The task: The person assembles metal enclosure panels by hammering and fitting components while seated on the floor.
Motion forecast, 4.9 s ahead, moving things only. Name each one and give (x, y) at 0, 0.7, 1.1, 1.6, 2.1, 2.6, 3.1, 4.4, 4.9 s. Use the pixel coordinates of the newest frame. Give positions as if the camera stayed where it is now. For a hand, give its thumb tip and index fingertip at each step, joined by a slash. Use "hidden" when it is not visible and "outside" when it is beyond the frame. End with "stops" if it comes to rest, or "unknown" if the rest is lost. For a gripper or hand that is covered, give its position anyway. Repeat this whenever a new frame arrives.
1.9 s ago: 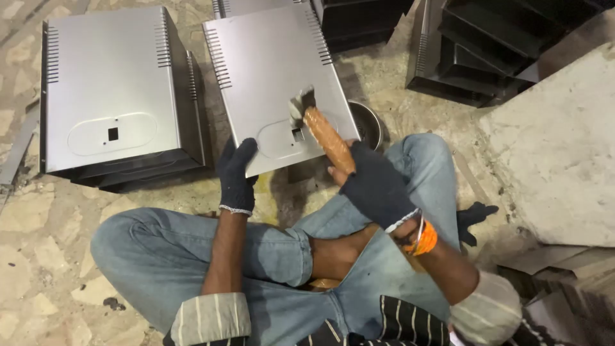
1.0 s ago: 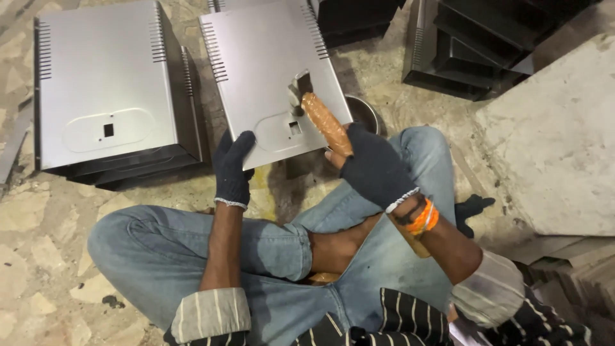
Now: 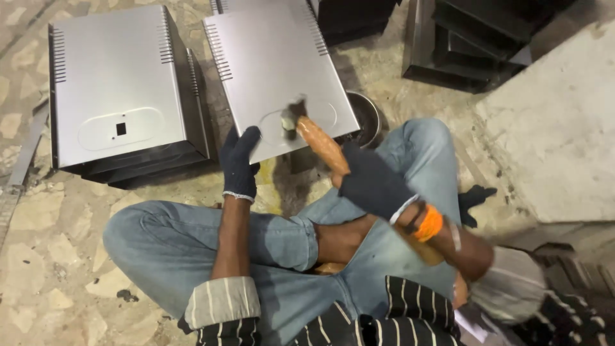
wooden-handled hammer: (332, 156) (353, 124) (332, 152) (341, 118) (418, 78) (468, 61) (355, 125) hidden (347, 100)
silver vented enclosure panel: (279, 77) (279, 76) (278, 79) (278, 79) (282, 83) (279, 81) (279, 86) (254, 39) (152, 60)
left hand: (254, 130)/(251, 121) (254, 131)/(251, 122) (253, 134)/(251, 122) (255, 132)/(251, 122) (256, 135)/(252, 124) (254, 134)/(248, 120) (255, 135)/(250, 123) (224, 125)/(231, 119) (176, 118)/(191, 101)
right hand: (332, 162)/(344, 147) (344, 156)/(362, 137) (331, 174)/(345, 155) (350, 152)/(364, 114) (374, 117)/(390, 94) (471, 73)/(445, 52) (341, 140)/(364, 131) (355, 41)/(331, 24) (172, 124)/(136, 83)

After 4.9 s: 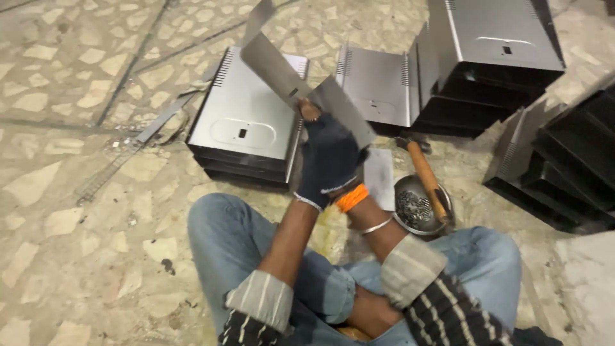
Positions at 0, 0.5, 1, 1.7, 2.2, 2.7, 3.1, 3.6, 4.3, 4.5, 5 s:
silver vented enclosure panel: (300, 86) (251, 96) (259, 99) (248, 98) stops
left hand: (288, 133)/(303, 124) (185, 109)/(186, 105) (193, 119)/(190, 119) (296, 131)/(298, 121) (353, 208)/(358, 163) (372, 221)/(361, 164) stops
right hand: (303, 134)/(299, 98) (248, 134)/(240, 117) (274, 144)/(295, 117) (350, 139)/(356, 127) (400, 200)/(402, 193) (411, 198)/(407, 195) (403, 176)/(402, 171) (381, 188)/(379, 181) (385, 190)/(383, 175) (390, 183)/(395, 171) (380, 175)/(386, 158)

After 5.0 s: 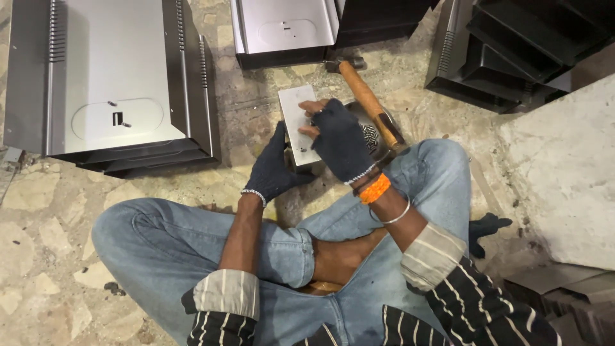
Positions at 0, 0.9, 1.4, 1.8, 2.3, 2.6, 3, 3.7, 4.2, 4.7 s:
silver vented enclosure panel: (283, 19) (283, 19) outside (291, 5) outside outside outside (286, 47) (291, 44) (286, 77)
left hand: (313, 177)/(283, 118) (275, 123)/(267, 96) (252, 35)/(247, 41) (249, 60)/(242, 66) (217, 2)/(231, 28) (233, 28)/(243, 32) (261, 77)/(276, 93) (212, 102)/(213, 93) (244, 101)/(243, 93) (246, 130)/(244, 117)
right hand: (303, 128)/(302, 106) (330, 109)/(334, 99) (324, 72)/(324, 70) (323, 67)/(336, 59) outside (286, 41)/(283, 42) outside (363, 104)/(351, 91) (353, 103)/(365, 73) (343, 135)/(353, 102)

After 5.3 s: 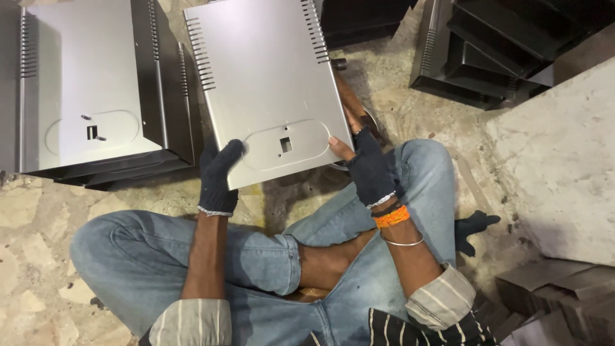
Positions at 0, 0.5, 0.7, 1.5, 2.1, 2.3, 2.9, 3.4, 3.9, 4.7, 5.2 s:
wooden-handled hammer: (350, 98) (350, 98) (350, 98) (350, 98) (350, 98) (350, 98) (349, 103) (370, 98) (350, 155) (334, 168) (338, 160)
right hand: (330, 141)/(339, 109) (331, 137)/(342, 107) (331, 140)/(341, 108) (333, 137)/(339, 108) (333, 136)/(338, 108) (334, 137)/(338, 109) (352, 111)/(360, 90) (367, 120)/(374, 113) (343, 188)/(358, 168) (329, 196)/(343, 173) (332, 192)/(348, 158)

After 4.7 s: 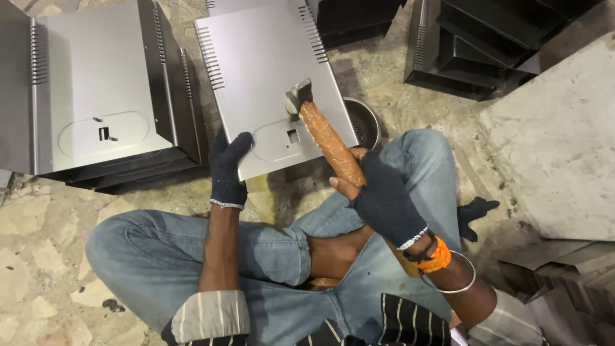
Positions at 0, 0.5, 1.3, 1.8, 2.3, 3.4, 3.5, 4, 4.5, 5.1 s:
wooden-handled hammer: (336, 154) (340, 145) (365, 113) (344, 119) (321, 149) (338, 158) (349, 144) (349, 94) (356, 97) (356, 97)
silver vented enclosure panel: (272, 86) (273, 85) (273, 79) (270, 80) (269, 80) (270, 86) (267, 85) (273, 88) (275, 64) (69, 57)
left hand: (246, 136)/(241, 121) (248, 136)/(242, 122) (250, 130)/(240, 114) (249, 131)/(243, 117) (246, 132)/(239, 116) (244, 136)/(241, 122) (244, 135)/(241, 123) (246, 136)/(242, 125) (233, 132)/(209, 98) (63, 125)/(68, 121)
right hand: (333, 179)/(345, 157) (336, 174)/(350, 141) (348, 152)/(372, 118) (336, 158)/(363, 133) (315, 181)/(339, 162) (328, 176)/(348, 164) (330, 153)/(352, 160) (346, 110)/(357, 99) (335, 98)/(326, 95) (126, 82)/(145, 58)

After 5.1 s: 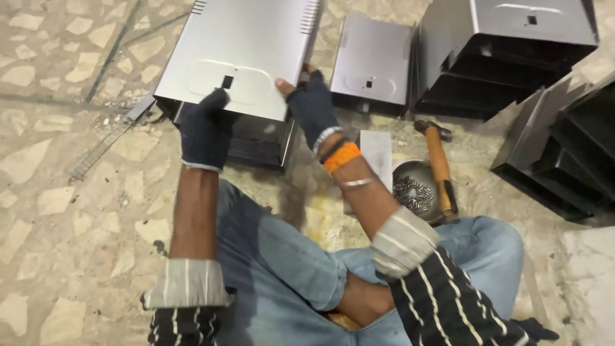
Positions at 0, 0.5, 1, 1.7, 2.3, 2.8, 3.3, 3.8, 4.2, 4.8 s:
silver vented enclosure panel: (242, 46) (242, 66) stops
silver vented enclosure panel: (375, 60) (375, 60) (375, 60) (375, 60) (375, 60) (375, 60) (375, 60) (395, 59) (407, 70) (441, 90)
small metal screw: hidden hidden hidden hidden hidden (397, 166) (409, 162) (409, 162) (409, 162) hidden
left hand: (219, 96)/(221, 93) (218, 128)/(229, 126) (355, 181)/(360, 154) (358, 182)/(363, 150) (359, 181)/(364, 151) (359, 180)/(364, 151) (361, 144)/(358, 132) (369, 93)/(376, 91) (382, 90)/(385, 89) (363, 134)/(370, 120)
right hand: (278, 80)/(296, 66) (363, 109)/(365, 104) (420, 194)/(422, 189) (415, 180)/(418, 177) (383, 188)/(386, 173) (407, 172)/(399, 164) (420, 147)/(422, 142) (427, 131)/(425, 134) (436, 110)/(426, 123) (475, 129)/(458, 128)

